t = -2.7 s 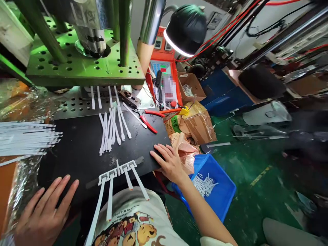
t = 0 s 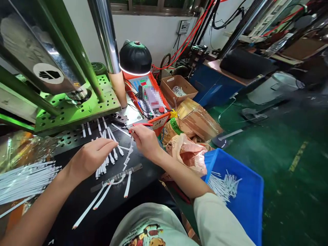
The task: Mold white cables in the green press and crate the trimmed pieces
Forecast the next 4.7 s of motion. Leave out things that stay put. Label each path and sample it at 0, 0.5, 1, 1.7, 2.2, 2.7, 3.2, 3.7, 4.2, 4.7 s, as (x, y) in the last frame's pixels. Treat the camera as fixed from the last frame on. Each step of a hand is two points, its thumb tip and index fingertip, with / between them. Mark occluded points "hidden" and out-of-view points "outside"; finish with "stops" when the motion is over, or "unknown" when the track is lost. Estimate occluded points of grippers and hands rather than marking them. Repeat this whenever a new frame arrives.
slotted metal fixture bar: (117, 178) (117, 178) (117, 178) (117, 178) (117, 178) (117, 178) (119, 179) (113, 181) (105, 183) (105, 183)
white plastic runner: (129, 153) (147, 145) hidden hidden hidden hidden hidden hidden hidden hidden
flat white cable: (89, 207) (89, 207) (89, 207) (89, 164) hidden hidden hidden hidden hidden hidden
flat white cable: (103, 195) (103, 195) (103, 195) (98, 158) hidden hidden hidden hidden hidden hidden
flat white cable: (119, 180) (119, 180) (119, 180) (119, 142) hidden hidden hidden hidden hidden hidden
flat white cable: (128, 184) (128, 184) (128, 184) (119, 140) hidden hidden hidden hidden hidden hidden
flat white cable: hidden hidden hidden hidden hidden (64, 164) (130, 163) (124, 184) (119, 183) (119, 183)
flat white cable: hidden hidden hidden hidden hidden hidden hidden hidden (41, 161) (78, 143)
right hand: (133, 132)/(128, 131) (161, 132)/(157, 125) (175, 153)/(172, 148) (119, 148)/(129, 151) (66, 165)/(69, 165) (97, 163)/(95, 166) (126, 176)/(122, 178) (124, 179)/(117, 183) (64, 154)/(66, 155) (98, 152)/(98, 154)

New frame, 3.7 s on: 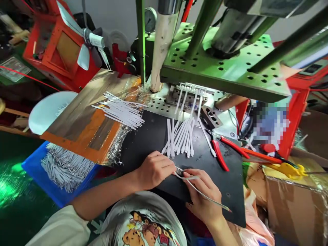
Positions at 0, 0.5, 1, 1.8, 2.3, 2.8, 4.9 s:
flat white cable: (178, 101) (178, 101) (178, 101) (178, 101) (178, 101) (176, 100) (175, 189)
flat white cable: (184, 102) (184, 102) (184, 102) (184, 102) (184, 102) (181, 103) (179, 194)
flat white cable: (194, 105) (194, 105) (194, 105) (194, 105) (194, 105) (193, 107) (198, 206)
flat white cable: (200, 106) (200, 106) (200, 106) (200, 106) (200, 106) (200, 110) (222, 211)
flat white cable: (186, 178) (184, 184) (184, 184) (184, 184) (184, 184) (184, 184) (184, 105)
flat white cable: (206, 196) (204, 191) (204, 191) (204, 191) (204, 191) (204, 191) (195, 107)
flat white cable: hidden hidden hidden (166, 190) (172, 180) (172, 180) (177, 104)
flat white cable: hidden (137, 104) (167, 112) (200, 195) (196, 193) (196, 193) (198, 111)
left hand: (175, 169)/(175, 170) (135, 130)/(138, 130) (137, 129)/(141, 129) (166, 168)/(170, 168) unknown
right hand: (188, 180)/(182, 177) (153, 112)/(151, 113) (182, 135)/(179, 135) (196, 183)/(191, 181) (212, 92)/(209, 89) (213, 95)/(208, 92) (208, 92)/(200, 88)

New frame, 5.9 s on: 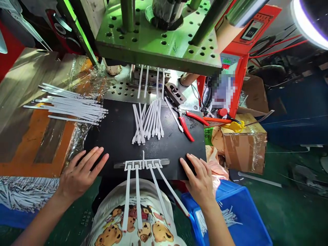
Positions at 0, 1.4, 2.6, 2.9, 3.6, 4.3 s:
slotted metal fixture bar: (142, 164) (149, 159) (146, 160) stops
white plastic runner: (143, 161) (147, 142) (239, 188) hidden hidden hidden
flat white cable: (127, 198) (127, 198) (127, 198) (127, 198) (137, 129) hidden
flat white cable: (138, 198) (138, 198) (138, 198) (138, 198) (142, 128) hidden
flat white cable: (159, 195) (159, 195) (159, 195) (159, 195) (155, 124) hidden
flat white cable: (173, 191) (173, 191) (173, 191) (173, 191) (158, 122) hidden
left hand: (96, 164)/(107, 156) (123, 161)/(127, 161) unknown
right hand: (190, 172)/(180, 160) (159, 118)/(151, 121) (263, 195)/(256, 186) (189, 168)/(187, 157) (158, 123)/(163, 127) (136, 128)/(133, 130)

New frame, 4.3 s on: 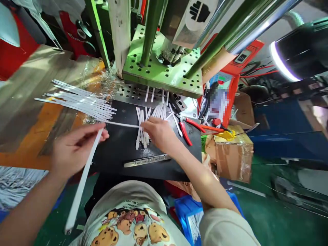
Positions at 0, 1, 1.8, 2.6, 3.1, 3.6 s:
slotted metal fixture bar: hidden hidden (167, 72) (167, 72) (172, 79) (175, 86)
white plastic runner: hidden hidden (167, 69) (167, 69) (171, 78) (174, 85)
flat white cable: (147, 94) (147, 94) (147, 94) (147, 94) (150, 98) (154, 101)
flat white cable: (168, 98) (168, 98) (168, 98) (168, 98) (175, 105) (182, 111)
flat white cable: (85, 178) (148, 167) stops
flat white cable: (123, 125) (164, 179) stops
flat white cable: hidden hidden (51, 186) (135, 178) (135, 168) (135, 168)
flat white cable: hidden hidden (104, 109) (170, 179) (162, 175) (162, 175)
left hand: (102, 134)/(105, 125) (109, 124)/(112, 125) (106, 138)/(107, 131) (138, 160)/(143, 160) unknown
right hand: (144, 128)/(140, 130) (138, 126)/(132, 128) (127, 117)/(124, 118) (166, 165)/(160, 164) unknown

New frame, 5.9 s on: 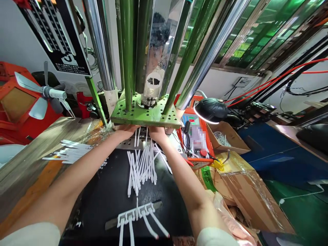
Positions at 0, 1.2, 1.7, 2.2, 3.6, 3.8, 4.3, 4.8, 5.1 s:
slotted metal fixture bar: (134, 215) (134, 215) (134, 215) (145, 210) (148, 212) (143, 211) (142, 211) stops
white plastic runner: (137, 210) (137, 210) (137, 210) (140, 194) hidden hidden hidden hidden hidden
flat white cable: (132, 232) (132, 232) (132, 232) (132, 232) (132, 232) (141, 237) (133, 225) (130, 170) hidden
flat white cable: (150, 226) (150, 226) (150, 226) (150, 226) (150, 226) (152, 235) (162, 235) (147, 161) hidden
flat white cable: (121, 234) (121, 234) (121, 234) (121, 234) (121, 234) outside (130, 218) (122, 173) hidden
flat white cable: (160, 225) (160, 225) (160, 225) (160, 225) (160, 225) outside (167, 242) (150, 160) hidden
right hand: (149, 126)/(144, 119) (188, 227)/(174, 204) (167, 232)/(164, 209) (150, 175)/(144, 181) (189, 218)/(184, 205) (159, 232)/(149, 219) (157, 222)/(150, 216) (149, 164)/(150, 159) (117, 160)/(117, 161)

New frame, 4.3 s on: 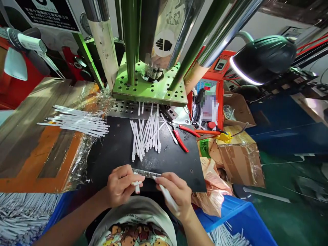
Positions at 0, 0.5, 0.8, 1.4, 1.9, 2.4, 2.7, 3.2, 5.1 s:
slotted metal fixture bar: (147, 174) (146, 175) (146, 175) (137, 173) (143, 171) (135, 170) (135, 170) (143, 169) (138, 167)
flat white cable: (138, 187) (134, 138) hidden hidden hidden hidden hidden hidden hidden
flat white cable: (167, 195) (151, 130) hidden hidden hidden hidden hidden hidden hidden
flat white cable: (135, 184) (130, 140) hidden hidden hidden hidden hidden hidden hidden
flat white cable: (171, 200) (155, 129) hidden hidden hidden hidden hidden hidden hidden
flat white cable: hidden hidden hidden (67, 195) (142, 195) (135, 185) stops
flat white cable: hidden hidden hidden (170, 163) (162, 189) (155, 187) stops
flat white cable: hidden hidden hidden hidden hidden hidden hidden (111, 174) (124, 175)
flat white cable: hidden hidden hidden hidden hidden hidden (97, 132) (179, 177) (152, 179)
left hand: (137, 181)/(143, 179) (125, 143)/(122, 140) (89, 134)/(91, 139) (115, 164)/(118, 161) (138, 175)/(141, 174) (93, 134)/(96, 137) (75, 133)/(82, 132) (128, 169)/(130, 169) unknown
right hand: (162, 184)/(155, 180) (153, 133)/(154, 129) (118, 129)/(119, 129) (154, 171)/(150, 171) (151, 176)/(147, 176) (119, 137)/(115, 136) (114, 134)/(111, 134) (157, 174)/(154, 174) unknown

